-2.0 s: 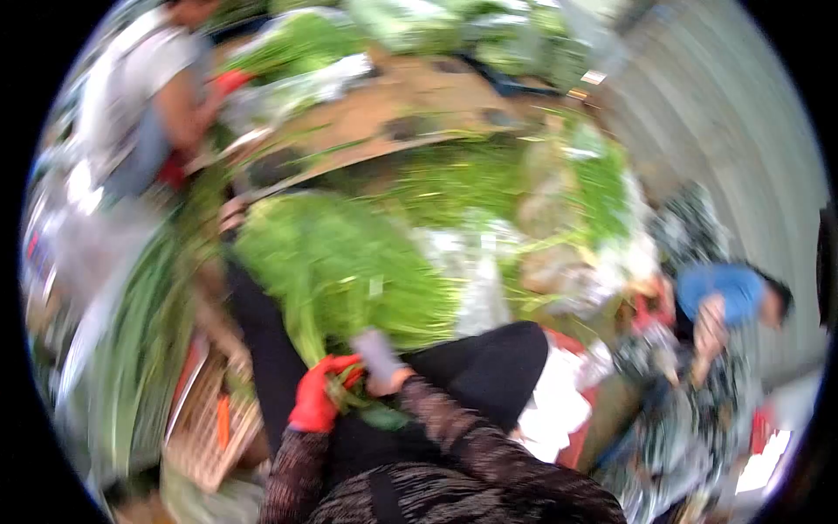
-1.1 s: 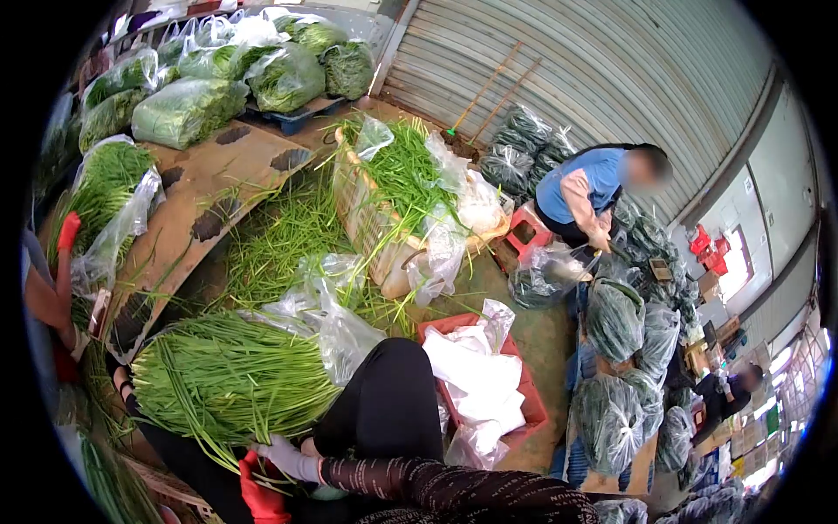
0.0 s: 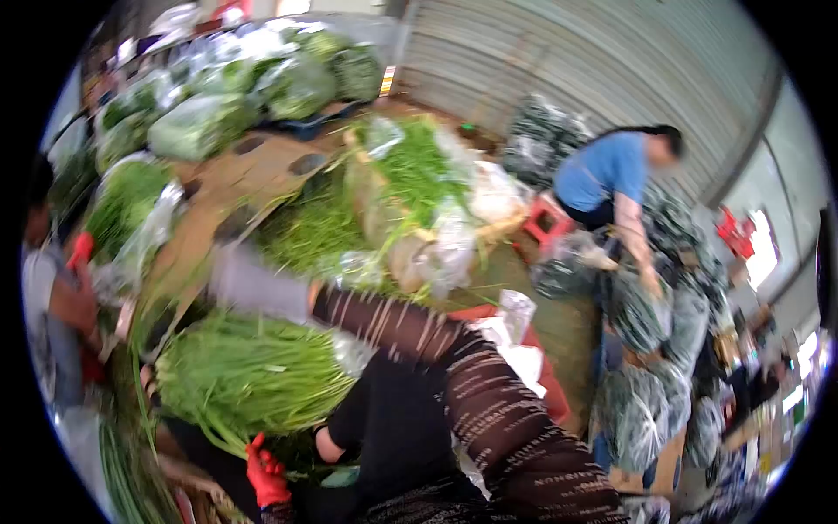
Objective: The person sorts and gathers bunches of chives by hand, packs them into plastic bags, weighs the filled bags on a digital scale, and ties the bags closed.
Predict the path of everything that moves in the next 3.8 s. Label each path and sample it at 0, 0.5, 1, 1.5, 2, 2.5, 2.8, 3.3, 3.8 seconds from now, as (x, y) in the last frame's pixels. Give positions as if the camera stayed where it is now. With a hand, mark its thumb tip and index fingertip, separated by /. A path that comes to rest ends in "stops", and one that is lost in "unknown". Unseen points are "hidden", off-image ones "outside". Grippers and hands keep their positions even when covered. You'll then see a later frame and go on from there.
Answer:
bunch of green chives: (229, 426) (246, 404) (222, 427) (220, 422) (219, 429) (218, 429) (241, 378) (225, 390) (236, 397)
left hand: (243, 446)/(256, 436) (300, 445)/(312, 450) (263, 442)/(280, 437) (263, 436)/(277, 429) (261, 441)/(274, 431) (263, 435)/(274, 424) (281, 406)/(292, 394) (288, 430)/(289, 419) (272, 430)/(284, 418)
right hand: (220, 302)/(221, 298) (262, 440)/(264, 436) (328, 352)/(320, 328) (331, 365)/(325, 351) (329, 368)/(323, 345) (313, 362)/(312, 363) (291, 417)/(284, 390) (279, 438)/(275, 428) (301, 414)/(301, 409)

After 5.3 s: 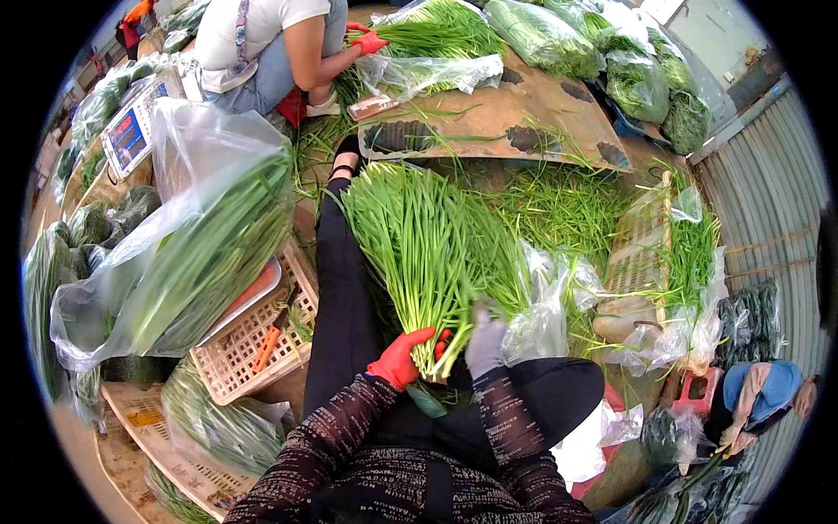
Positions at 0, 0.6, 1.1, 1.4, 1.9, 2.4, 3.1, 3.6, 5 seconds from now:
bunch of green chives: (422, 269) (406, 253) (411, 253) (408, 254) (395, 287) (402, 262) (378, 252) (387, 251) (145, 288)
clear plastic bag of chives: (190, 246) (190, 246) (190, 246) (190, 246) (190, 246) (190, 246) (190, 246) (190, 246) (194, 263)
left hand: (429, 334)/(441, 326) (429, 338)/(428, 323) (427, 343)/(424, 324) (426, 336)/(427, 323) (422, 338)/(423, 329) (414, 339)/(419, 330) (361, 341)/(390, 305) (398, 330)/(399, 322) (104, 328)/(97, 310)
right hand: (475, 307)/(477, 300) (449, 307)/(459, 297) (429, 329)/(435, 319) (434, 330)/(439, 325) (399, 325)/(391, 310) (489, 262)/(499, 273) (462, 310)/(460, 306) (409, 331)/(403, 323) (215, 251)/(220, 242)

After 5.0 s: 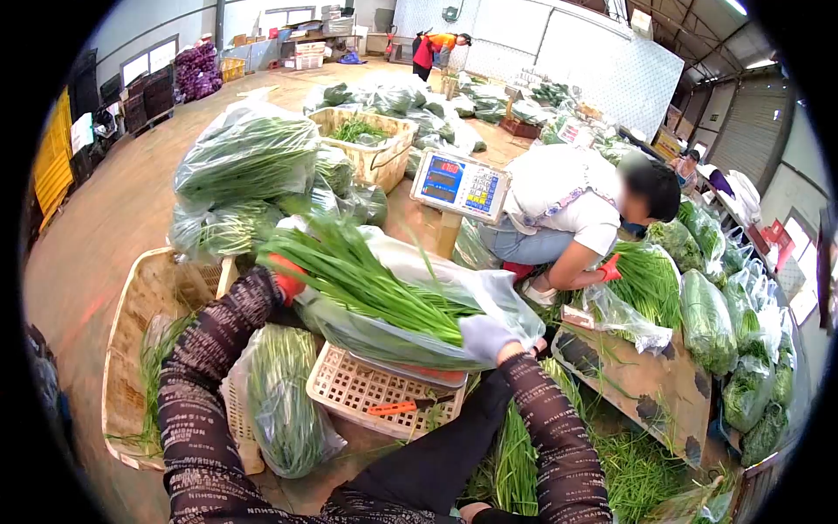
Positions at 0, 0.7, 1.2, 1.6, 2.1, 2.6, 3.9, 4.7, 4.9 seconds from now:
bunch of green chives: (373, 286) (421, 295) (440, 292) stops
clear plastic bag of chives: (406, 308) (414, 307) (426, 310) (444, 312) stops
bunch of green chives: hidden hidden hidden hidden hidden hidden (558, 467) (561, 476) (541, 474)
left hand: (320, 264)/(328, 248) (317, 248)/(336, 214) (328, 244)/(323, 234) (512, 458)/(541, 444) (492, 517)/(500, 514) (499, 506)/(503, 502) (534, 495)/(529, 492) (527, 493)/(530, 492) (509, 486)/(511, 493)
right hand: (463, 337)/(466, 333) (504, 314)/(515, 299) (514, 315)/(510, 285) (596, 397)/(597, 388) outside/(567, 518) (519, 521)/(543, 509) (537, 500)/(528, 496) (533, 511)/(538, 507) (532, 511)/(522, 501)

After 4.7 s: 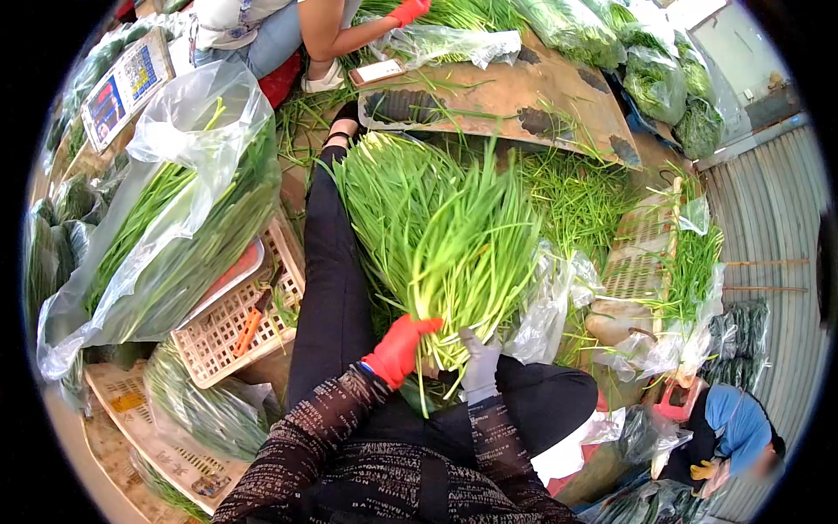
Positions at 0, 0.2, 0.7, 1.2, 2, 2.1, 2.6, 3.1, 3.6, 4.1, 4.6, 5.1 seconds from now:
bunch of green chives: (469, 269) (449, 274) (459, 279) (463, 281) (577, 290) (572, 295) (569, 291) (567, 292) (565, 288) (563, 289) stops
small bunch of green chives: hidden hidden hidden hidden (451, 262) (451, 262) (451, 262) (447, 248) (437, 223) (440, 220) (438, 229) (418, 221)
left hand: (439, 320)/(446, 312) (419, 315)/(431, 319) (421, 311)/(426, 310) (443, 317)/(445, 319) (410, 297)/(404, 301) (413, 307)/(400, 298) (435, 359)/(419, 358) (446, 260)/(431, 262) (430, 262)/(419, 265) (428, 258)/(423, 258) (433, 278)/(425, 277) (409, 263)/(404, 263)
right hand: (468, 331)/(472, 318) (473, 321)/(454, 315) (451, 330)/(450, 319) (457, 334)/(442, 335) (575, 338)/(566, 330) (569, 336)/(558, 328) (560, 334)/(553, 320) (555, 335)/(547, 320) (553, 332)/(548, 317) (550, 336)/(539, 320) (546, 333)/(538, 318) (542, 331)/(533, 318)

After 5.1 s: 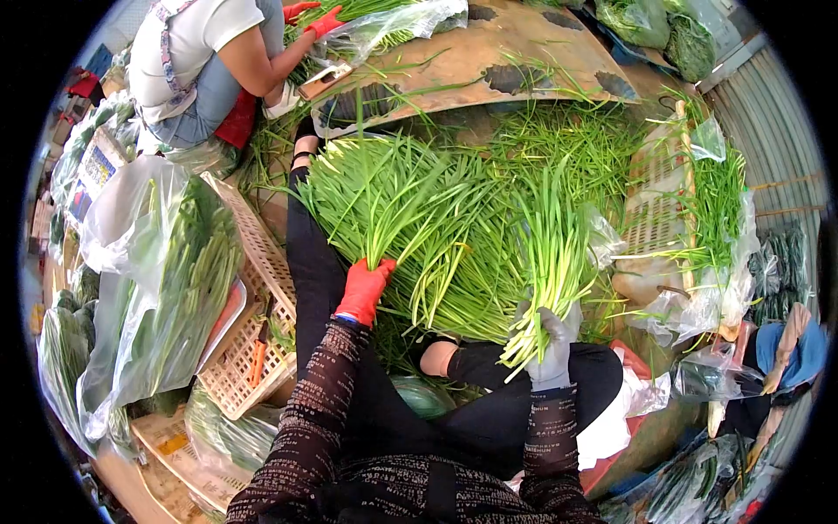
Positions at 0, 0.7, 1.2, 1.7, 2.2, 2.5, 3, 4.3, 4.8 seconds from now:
bunch of green chives: (553, 265) (550, 263) (550, 265) (549, 264) (549, 260) (558, 270) (445, 264) (373, 267) (351, 273)
small bunch of green chives: (390, 220) (407, 207) (448, 239) (393, 233) (398, 244) (357, 202) hidden hidden hidden
left hand: (391, 266)/(387, 266) (396, 250)/(389, 245) (443, 309)/(430, 296) (382, 288)/(396, 292) (390, 300)/(393, 291) (337, 266)/(361, 248) (414, 325)/(446, 330) (346, 328)/(392, 309) (341, 344)/(362, 328)
right hand: (541, 316)/(530, 302) (540, 317)/(529, 301) (539, 320)/(530, 301) (539, 315)/(527, 298) (537, 309)/(526, 300) (536, 311)/(529, 300) (431, 329)/(439, 320) (422, 288)/(389, 294) (590, 249)/(571, 241)

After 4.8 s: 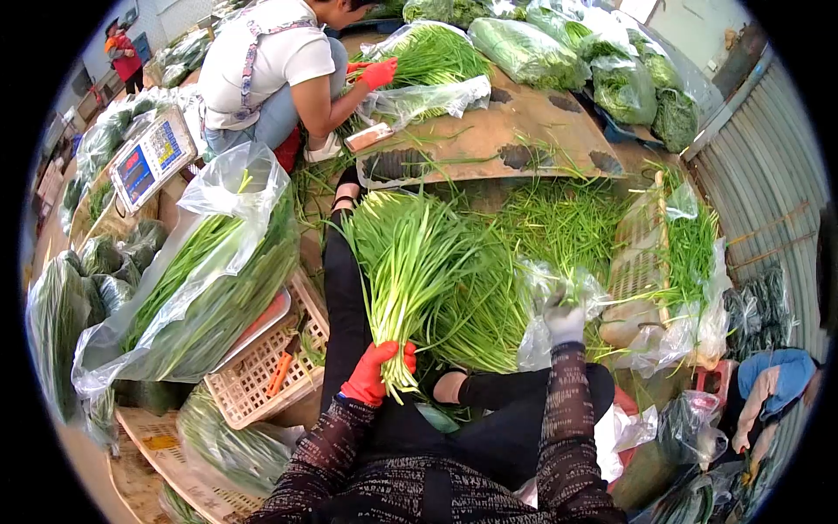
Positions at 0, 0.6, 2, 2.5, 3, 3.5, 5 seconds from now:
bunch of green chives: (406, 288) (434, 304) (419, 287) (426, 286) (415, 284) (422, 283) (424, 284)
left hand: (391, 345)/(406, 336) (419, 367)/(430, 360) (408, 392)/(431, 375) (425, 390)/(434, 362) (421, 388)/(432, 355) (423, 396)/(435, 363) (425, 394)/(434, 361)
right hand: (582, 288)/(567, 283) (477, 331)/(468, 328) (457, 328)/(458, 323) (594, 218)/(602, 200) (449, 349)/(450, 340) (470, 307)/(474, 275) (474, 300)/(467, 304)

